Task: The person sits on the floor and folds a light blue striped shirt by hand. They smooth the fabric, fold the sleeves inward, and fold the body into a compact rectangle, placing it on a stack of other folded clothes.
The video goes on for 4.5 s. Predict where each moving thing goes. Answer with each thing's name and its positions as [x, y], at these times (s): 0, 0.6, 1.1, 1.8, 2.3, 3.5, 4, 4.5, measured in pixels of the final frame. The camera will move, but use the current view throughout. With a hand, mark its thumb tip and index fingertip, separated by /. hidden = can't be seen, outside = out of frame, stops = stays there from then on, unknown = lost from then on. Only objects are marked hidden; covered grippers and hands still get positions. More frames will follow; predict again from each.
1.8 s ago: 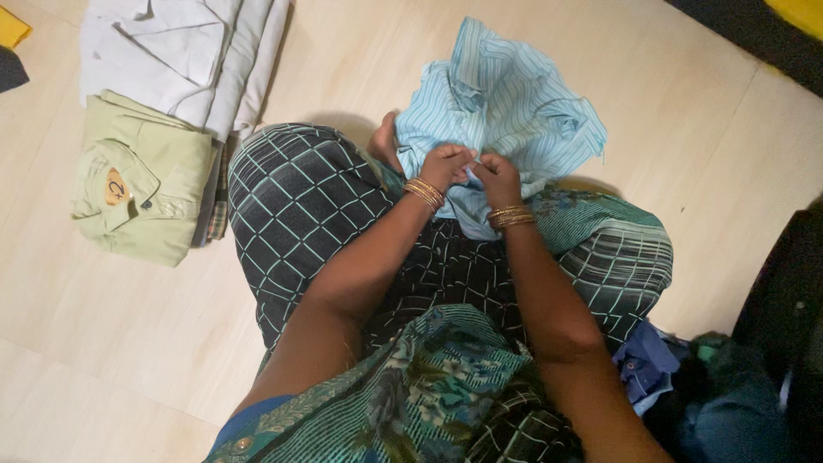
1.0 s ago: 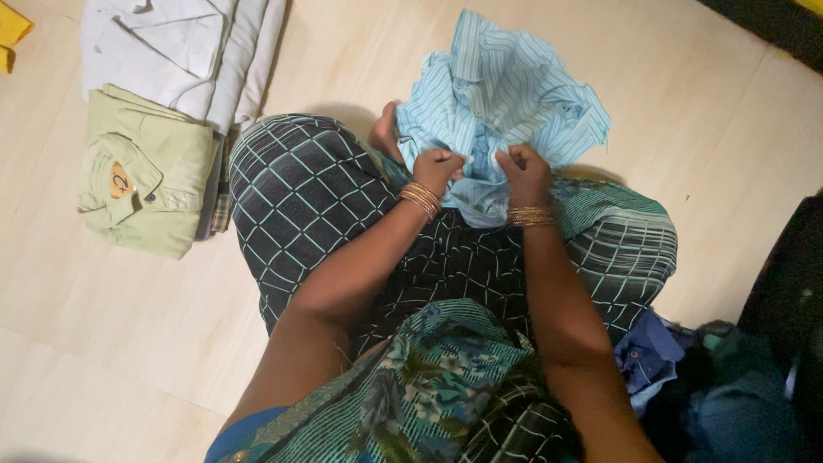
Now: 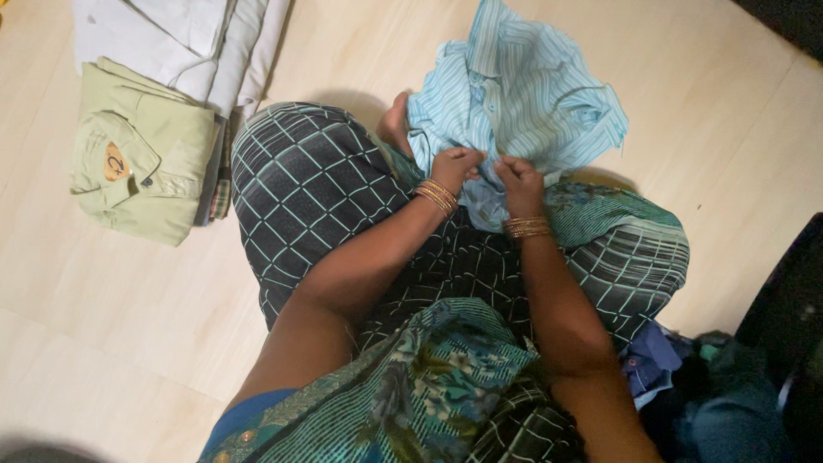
light blue striped shirt: [514, 103] [517, 105] [518, 105] [517, 103] [498, 91] [524, 100] [519, 103] [514, 105]
left hand: [482, 155]/[479, 160] [484, 158]/[483, 162] [485, 158]/[486, 161] [494, 154]/[490, 150] [494, 157]/[489, 145] [472, 166]/[468, 158] stops
right hand: [497, 166]/[496, 159] [494, 167]/[488, 161] [487, 165]/[495, 160] [514, 125]/[516, 127] [588, 46]/[607, 18] [572, 161]/[575, 167] [536, 186]/[539, 188] [491, 147]/[499, 131]

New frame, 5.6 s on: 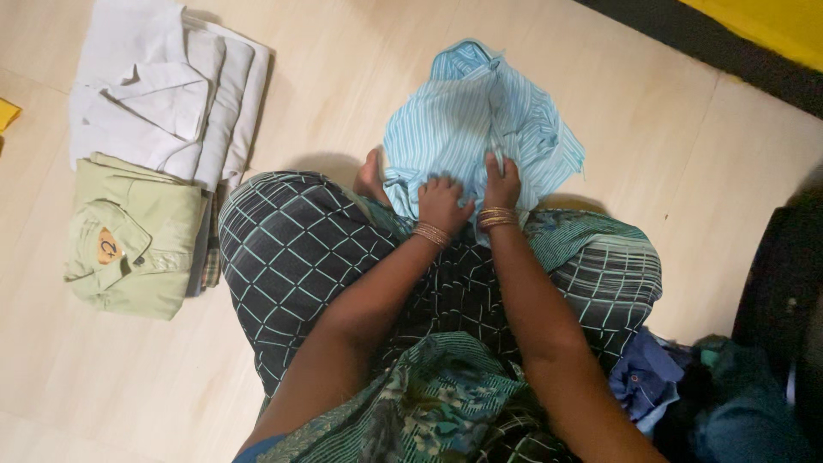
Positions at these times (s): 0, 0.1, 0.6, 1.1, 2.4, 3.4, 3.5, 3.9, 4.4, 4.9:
light blue striped shirt: [478, 134] [479, 133] [479, 128] [476, 130] [473, 132] [478, 140] [478, 141] [477, 140] [469, 146] [463, 148]
left hand: [469, 202]/[458, 195] [469, 192]/[460, 184] [474, 162]/[461, 160] [471, 165]/[467, 160] [463, 163]/[460, 171] [463, 176]/[463, 171] [464, 176]/[465, 174] [461, 170]/[458, 177] [461, 172]/[453, 174] [459, 180]/[451, 185]
right hand: [492, 159]/[496, 160] [492, 164]/[497, 158] [490, 168]/[492, 166] [495, 178]/[495, 172] [487, 166]/[493, 163] [474, 178]/[478, 171] [473, 179]/[476, 172] [471, 178]/[476, 173] [462, 173]/[460, 183] [450, 179]/[453, 183]

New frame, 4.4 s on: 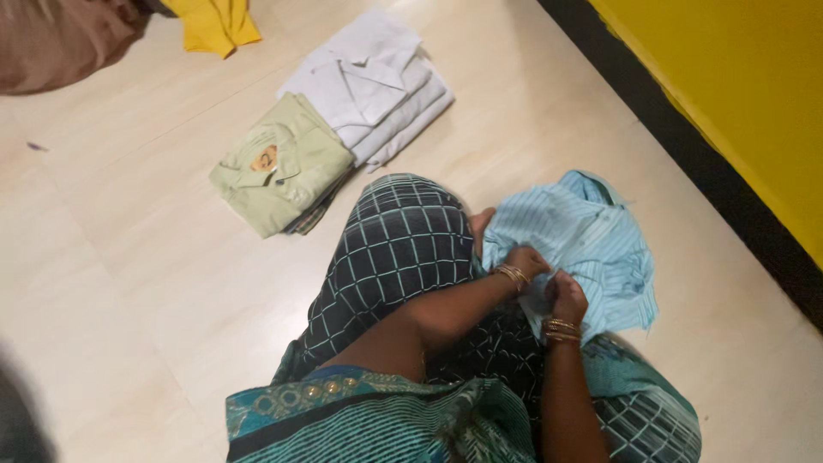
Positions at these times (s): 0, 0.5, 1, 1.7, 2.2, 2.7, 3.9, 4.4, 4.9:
light blue striped shirt: [576, 250] [569, 249] [587, 256] [611, 269] [607, 255] [607, 250] [591, 252] [594, 247] [592, 245]
left hand: [555, 266]/[545, 265] [549, 272]/[537, 273] [548, 269]/[543, 272] [545, 281]/[551, 280] [563, 277]/[557, 282] [563, 274]/[561, 269] [562, 269]/[557, 270] [570, 272]/[558, 272] [568, 264]/[563, 267]
right hand: [561, 267]/[554, 273] [546, 266]/[545, 272] [545, 280]/[552, 280] [566, 285]/[573, 285] [575, 283]/[571, 283] [582, 283]/[579, 281] [584, 278]/[573, 278] [568, 276]/[571, 277] [564, 273]/[573, 274]

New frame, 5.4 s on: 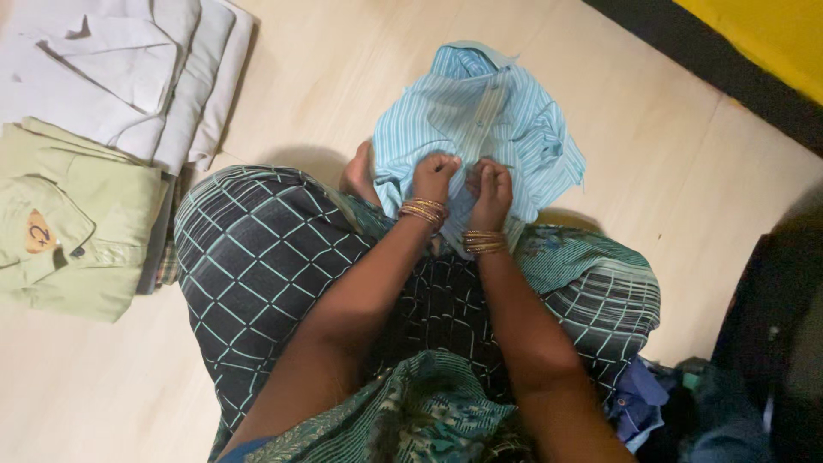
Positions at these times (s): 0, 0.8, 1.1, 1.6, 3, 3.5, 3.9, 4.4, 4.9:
light blue striped shirt: [476, 136] [499, 130] [499, 130] [499, 130] [475, 134] [479, 144] [477, 133] [481, 143] [489, 148]
left hand: [458, 161]/[453, 171] [427, 129]/[452, 178] [424, 132]/[452, 191] [396, 105]/[421, 139] [468, 200]/[468, 191] [443, 188]/[425, 166] [451, 183]/[446, 168] [442, 178]/[434, 170] [423, 176]/[434, 168]
right hand: [487, 170]/[482, 166] [503, 178]/[487, 164] [493, 205]/[491, 175] [539, 165]/[558, 143] [498, 160]/[505, 172] [534, 183]/[545, 179] [476, 205]/[490, 203] [468, 205]/[478, 180] [477, 192]/[474, 167]

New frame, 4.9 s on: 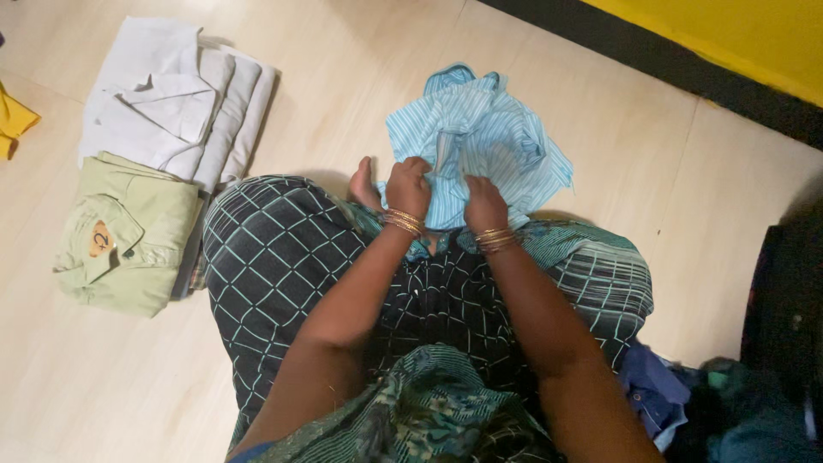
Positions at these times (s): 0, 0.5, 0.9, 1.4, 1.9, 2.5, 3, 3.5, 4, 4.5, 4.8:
light blue striped shirt: [476, 149] [471, 142] [477, 134] [478, 129] [476, 136] [474, 143] [467, 136] [459, 140] [456, 145] [457, 151] [458, 152]
left hand: [420, 179]/[429, 172] [433, 230]/[420, 209] [461, 181]/[451, 171] [459, 186]/[449, 175] [452, 192]/[450, 183] [438, 182]/[435, 188] [439, 192]/[436, 203] [436, 192]/[433, 196] [436, 190]/[435, 193] [442, 207]/[444, 208] [441, 203]/[446, 206]
right hand: [473, 197]/[467, 173] [476, 201]/[480, 195] [464, 189]/[466, 183] [472, 189]/[476, 182] [474, 192]/[476, 178] [456, 184]/[454, 178] [447, 198]/[447, 194] [448, 197]/[446, 191] [449, 201]/[448, 195] [455, 214]/[455, 209] [447, 212]/[451, 208]

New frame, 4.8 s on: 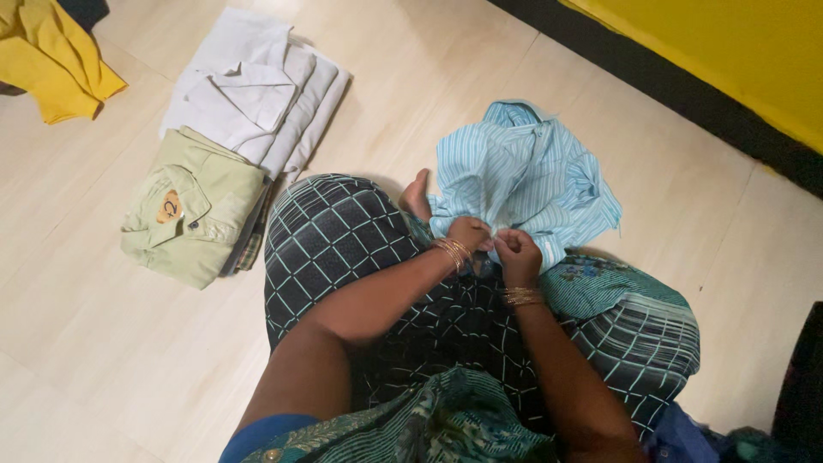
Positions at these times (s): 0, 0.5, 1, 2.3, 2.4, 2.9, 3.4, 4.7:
left hand: [490, 229]/[494, 233] [488, 229]/[489, 226] [495, 224]/[493, 219] [496, 228]/[486, 217] [496, 226]/[495, 220] [494, 223]/[487, 219] [469, 203]/[464, 201] [499, 225]/[486, 212]
right hand: [498, 239]/[502, 236] [492, 240]/[498, 233] [517, 227]/[514, 222] [517, 212]/[513, 207] [518, 208]/[511, 207] [521, 230]/[527, 212] [544, 219]/[561, 224] [558, 250]/[549, 234]

